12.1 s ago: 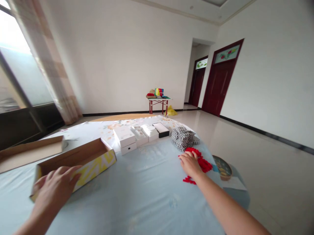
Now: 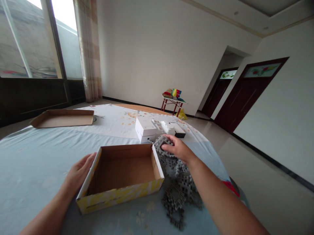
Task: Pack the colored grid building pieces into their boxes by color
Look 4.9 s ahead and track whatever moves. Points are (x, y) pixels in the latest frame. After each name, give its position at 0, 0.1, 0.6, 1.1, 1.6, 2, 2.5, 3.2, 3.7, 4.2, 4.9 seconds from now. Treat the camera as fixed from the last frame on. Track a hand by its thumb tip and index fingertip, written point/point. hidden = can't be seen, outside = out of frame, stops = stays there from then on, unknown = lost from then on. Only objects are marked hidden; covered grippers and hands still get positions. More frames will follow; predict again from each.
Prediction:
first handful of gray grid pieces: (163, 146) (145, 155) (104, 187) stops
second handful of gray grid pieces: hidden hidden hidden (160, 144) (169, 148) (169, 149) (168, 152) (133, 155) (115, 166) (108, 169) (108, 169)
right hand: (162, 148)/(161, 137) (145, 157)/(144, 144) (116, 176)/(119, 155) (157, 151)/(162, 143) (169, 150)/(167, 149) (169, 154)/(167, 149) (171, 157)/(167, 149) (135, 160)/(134, 150) (120, 167)/(125, 166) (143, 140)/(142, 138) (155, 157)/(152, 143)

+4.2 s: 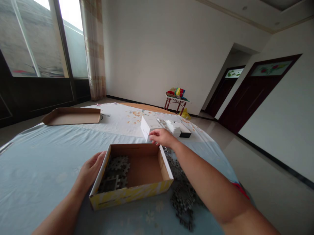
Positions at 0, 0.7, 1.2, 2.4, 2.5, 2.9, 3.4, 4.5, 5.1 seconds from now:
third handful of gray grid pieces: hidden (161, 145) (167, 143) (130, 163) stops
right hand: (151, 138)/(149, 136) (161, 156)/(158, 142) (170, 146)/(169, 144) (128, 160)/(127, 154) (132, 160)/(131, 153) (133, 160)/(128, 152) (165, 139)/(163, 135) (175, 153)/(168, 143) (166, 155)/(168, 144)

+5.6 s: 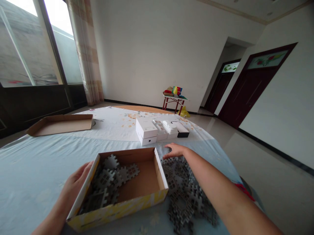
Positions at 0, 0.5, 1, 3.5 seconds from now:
yellow and white cardboard box: (123, 185) (121, 185) (124, 186) (115, 187)
fourth handful of gray grid pieces: (169, 155) (170, 146) (168, 152) (123, 187)
right hand: (165, 160)/(164, 147) (168, 151)/(166, 145) (167, 159)/(164, 152) (167, 194)/(161, 165)

